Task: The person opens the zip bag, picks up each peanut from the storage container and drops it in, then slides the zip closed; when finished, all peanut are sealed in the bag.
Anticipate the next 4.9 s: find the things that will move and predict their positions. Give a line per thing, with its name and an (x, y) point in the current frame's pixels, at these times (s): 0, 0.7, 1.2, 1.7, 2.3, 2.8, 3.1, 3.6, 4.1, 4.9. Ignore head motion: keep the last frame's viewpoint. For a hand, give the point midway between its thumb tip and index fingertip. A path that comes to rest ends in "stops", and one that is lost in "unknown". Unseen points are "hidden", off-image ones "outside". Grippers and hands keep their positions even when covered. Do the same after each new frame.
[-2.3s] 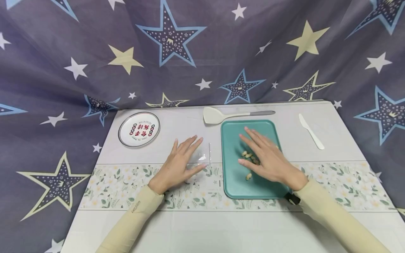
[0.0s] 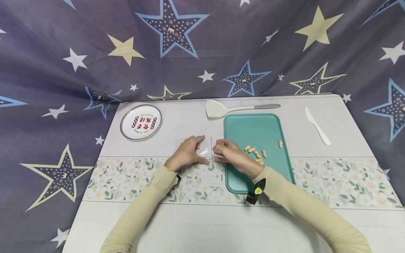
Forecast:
small clear zip bag: (198, 149) (198, 149) (199, 148) (200, 148) (201, 147) (200, 148) (201, 146) (203, 144) stops

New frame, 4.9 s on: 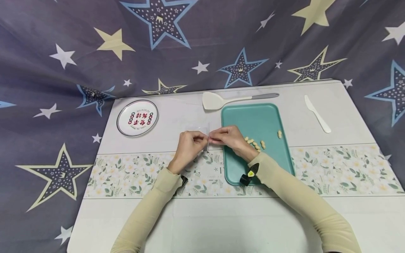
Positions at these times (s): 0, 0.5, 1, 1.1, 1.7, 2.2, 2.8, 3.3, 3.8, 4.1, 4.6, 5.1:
left hand: (203, 138) (205, 139) (206, 138) (206, 138) (201, 137) (201, 136) (203, 137) (205, 134) (209, 137) (211, 138) stops

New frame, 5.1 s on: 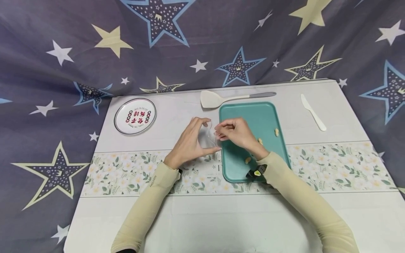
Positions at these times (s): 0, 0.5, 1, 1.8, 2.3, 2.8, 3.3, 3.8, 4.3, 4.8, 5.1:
right hand: (212, 129) (212, 130) (212, 130) (212, 132) (210, 133) (215, 132) (235, 132) (258, 132) (259, 138) (255, 141) (255, 142)

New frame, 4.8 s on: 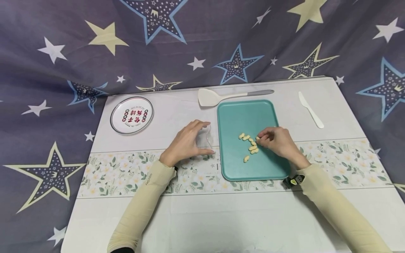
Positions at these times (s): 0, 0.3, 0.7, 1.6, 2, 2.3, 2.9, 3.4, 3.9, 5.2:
peanut in shell: (258, 140) (257, 139) (255, 135) (223, 133) (213, 136) (211, 135) hidden hidden hidden hidden
right hand: (254, 139) (254, 140) (251, 136) (220, 134) (211, 136) (208, 137) (205, 139) (214, 131) (238, 131) (247, 143)

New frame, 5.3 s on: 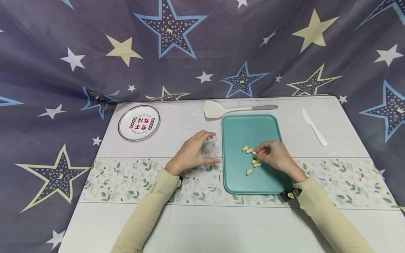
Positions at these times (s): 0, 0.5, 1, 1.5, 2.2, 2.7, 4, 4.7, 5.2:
peanut in shell: (254, 153) (254, 149) (241, 145) (223, 146) (213, 152) stops
right hand: (251, 154) (251, 150) (238, 146) (222, 147) (217, 148) (235, 139) (243, 152) (244, 153) (239, 150)

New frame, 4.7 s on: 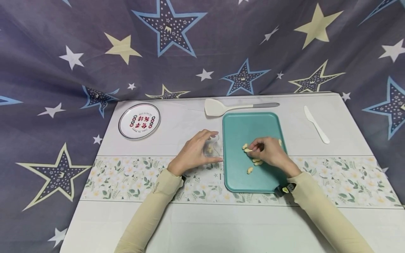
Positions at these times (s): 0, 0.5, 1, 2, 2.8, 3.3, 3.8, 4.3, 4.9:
peanut in shell: (248, 150) (246, 147) (234, 145) (219, 145) (215, 146) stops
peanut in shell: (245, 146) hidden hidden hidden (245, 146) (245, 148) (243, 148) (237, 144) (221, 144)
right hand: (245, 151) (241, 148) (231, 144) (226, 140) (242, 145) (239, 149) (238, 150) (231, 146) (216, 147)

